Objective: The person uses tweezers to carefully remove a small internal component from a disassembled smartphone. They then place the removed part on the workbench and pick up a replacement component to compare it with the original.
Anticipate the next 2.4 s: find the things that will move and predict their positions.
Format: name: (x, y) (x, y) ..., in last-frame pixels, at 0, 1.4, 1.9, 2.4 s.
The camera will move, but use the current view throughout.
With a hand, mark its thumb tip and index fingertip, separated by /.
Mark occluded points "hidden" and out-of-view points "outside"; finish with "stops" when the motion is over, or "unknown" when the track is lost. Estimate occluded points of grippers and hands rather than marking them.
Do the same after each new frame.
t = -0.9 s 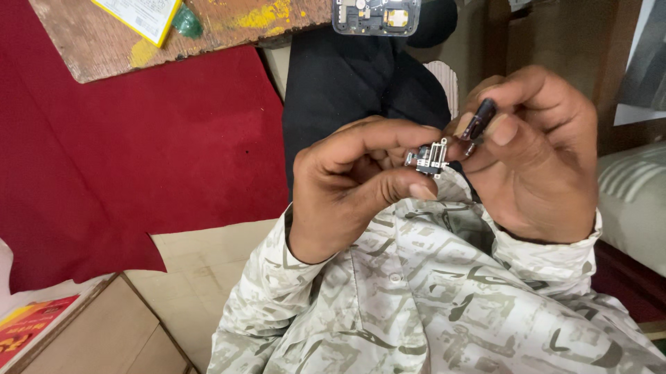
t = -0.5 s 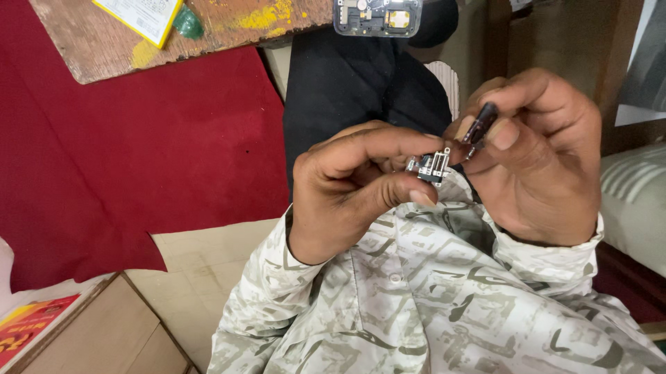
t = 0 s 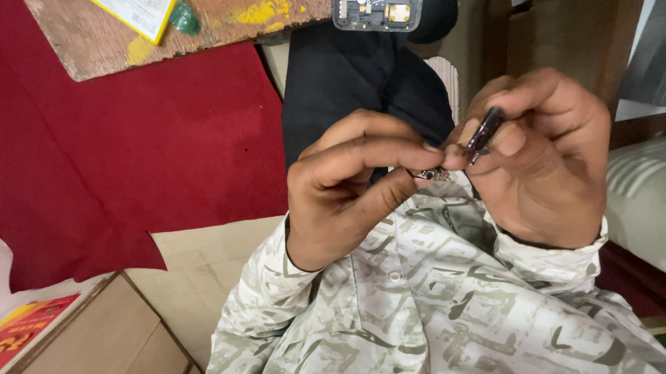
small silver and black phone component: (433, 175) (397, 105) hidden hidden
flat black phone module: (484, 132) (433, 93) outside outside
left hand: (418, 179)/(427, 155) (389, 123)/(383, 98) outside outside
right hand: (513, 133)/(497, 117) (452, 108)/(449, 99) (444, 2)/outside (428, 8)/outside

